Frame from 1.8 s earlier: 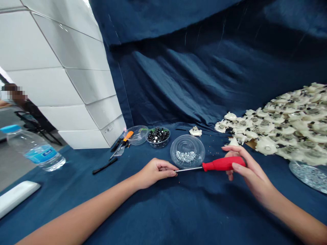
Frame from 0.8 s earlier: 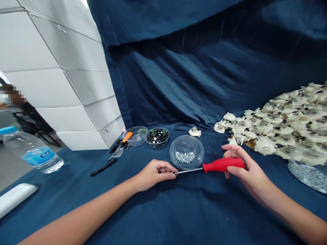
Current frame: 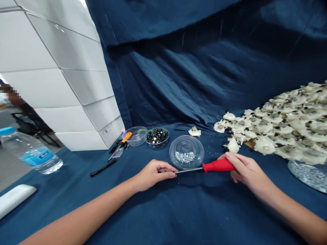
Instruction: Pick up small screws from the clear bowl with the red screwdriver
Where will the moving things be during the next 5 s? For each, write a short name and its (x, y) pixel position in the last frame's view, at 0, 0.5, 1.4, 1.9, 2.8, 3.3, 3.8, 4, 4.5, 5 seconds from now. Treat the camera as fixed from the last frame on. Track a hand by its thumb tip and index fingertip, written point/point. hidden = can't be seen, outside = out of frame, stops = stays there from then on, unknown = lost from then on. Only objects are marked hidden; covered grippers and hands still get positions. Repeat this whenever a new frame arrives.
left hand: (177, 176)/(178, 173) (176, 174)/(179, 171) (176, 173)/(178, 171) (176, 172)/(178, 170) (176, 170)/(178, 168) (176, 171)/(178, 170) (176, 170)/(177, 169) stops
right hand: (225, 152)/(221, 161) (224, 153)/(220, 161) (224, 153)/(217, 159) (225, 152)/(219, 164) (222, 163)/(220, 147) (222, 163)/(222, 148) (224, 165)/(222, 146) (227, 151)/(218, 162) (225, 159)/(221, 148) (222, 165)/(219, 154)

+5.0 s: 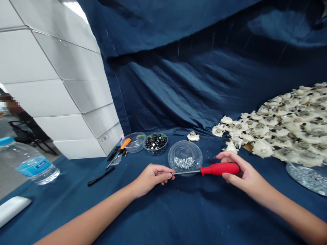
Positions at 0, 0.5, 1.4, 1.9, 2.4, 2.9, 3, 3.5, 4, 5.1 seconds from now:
right hand: (221, 170)/(218, 159) (220, 159)/(221, 173) (221, 170)/(218, 157) (219, 168)/(219, 165) (222, 166)/(221, 168) (222, 163)/(227, 174) (221, 161)/(229, 179) (221, 162)/(226, 176) (222, 162)/(223, 167) (221, 161)/(224, 172)

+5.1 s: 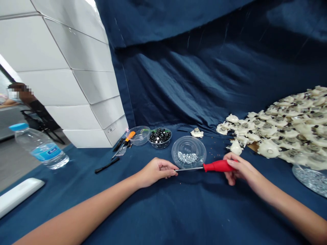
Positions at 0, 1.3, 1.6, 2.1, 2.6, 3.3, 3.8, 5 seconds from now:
red screwdriver: (214, 166) (215, 169) (214, 169) (202, 174) (216, 164) (215, 163) (215, 165) (215, 168)
left hand: (178, 173)/(179, 171) (179, 180)/(180, 172) (179, 183)/(180, 171) (180, 183)/(180, 178) (180, 183)/(181, 174) (179, 176)/(181, 175) stops
right hand: (225, 157)/(228, 168) (224, 159)/(229, 174) (228, 168)/(227, 166) (215, 170)/(215, 177) (232, 155)/(226, 155) (232, 157)/(226, 155) (233, 162)/(227, 157) (230, 162)/(229, 165)

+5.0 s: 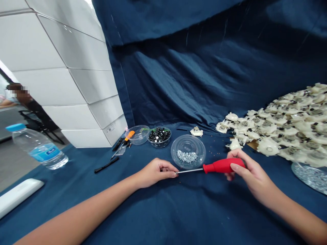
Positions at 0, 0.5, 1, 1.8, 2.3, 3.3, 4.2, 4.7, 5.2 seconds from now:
left hand: (178, 176)/(179, 174) (178, 176)/(179, 174) (179, 176)/(179, 173) (178, 176)/(179, 173) (179, 177)/(179, 174) (179, 179)/(179, 167) (179, 180)/(179, 173) stops
right hand: (230, 161)/(228, 164) (229, 160)/(229, 164) (226, 158)/(229, 169) (227, 161)/(229, 167) (230, 160)/(230, 168) (224, 160)/(230, 170) (224, 161)/(228, 170) (224, 161)/(225, 167) (223, 159)/(228, 170)

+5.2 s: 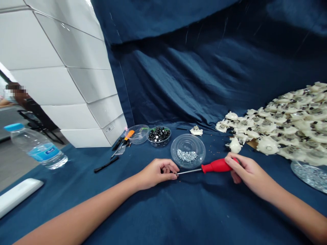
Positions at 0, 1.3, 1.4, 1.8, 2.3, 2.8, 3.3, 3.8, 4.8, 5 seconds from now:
red screwdriver: (213, 167) (213, 167) (213, 168) (213, 168) (213, 168) (213, 167) (213, 168) (213, 168) (222, 156) (219, 160)
left hand: (179, 179)/(179, 174) (179, 182)/(179, 177) (179, 181)/(178, 176) (180, 181)/(178, 176) (179, 181)/(178, 176) (179, 181)/(178, 176) (179, 183)/(178, 177) (181, 183)/(180, 177) (166, 151)/(167, 146) (172, 166)/(178, 157)
right hand: (223, 158)/(228, 169) (225, 161)/(227, 166) (224, 159)/(229, 170) (222, 159)/(229, 171) (225, 164)/(226, 164) (224, 161)/(226, 166) (222, 165)/(221, 160) (225, 163)/(220, 162) (231, 156)/(229, 148) (226, 165)/(223, 154)

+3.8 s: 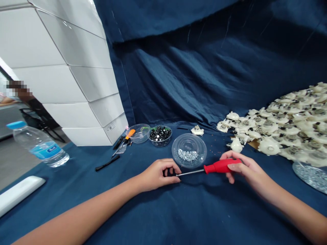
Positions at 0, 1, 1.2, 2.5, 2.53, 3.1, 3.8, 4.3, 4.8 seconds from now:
red screwdriver: (215, 167) (224, 155) (220, 160) (217, 166) (217, 167) (219, 167) (215, 170) (214, 167) (214, 171)
clear bowl of small silver screws: (189, 151) (191, 151) (194, 151) (186, 155) (186, 155) (187, 155) (184, 155) (180, 150) (181, 152)
left hand: (182, 182)/(181, 176) (168, 150)/(169, 145) (174, 165)/(179, 156) (171, 167)/(174, 166) (171, 167)/(174, 165) (171, 163)/(175, 164) (187, 169)/(186, 154) (191, 173)/(184, 160) (186, 171)/(186, 165)
right hand: (226, 163)/(222, 162) (233, 156)/(231, 148) (228, 165)/(225, 154) (225, 172)/(217, 161) (225, 172)/(217, 162) (229, 172)/(220, 162) (223, 174)/(214, 166) (224, 172)/(215, 163) (224, 175)/(215, 167)

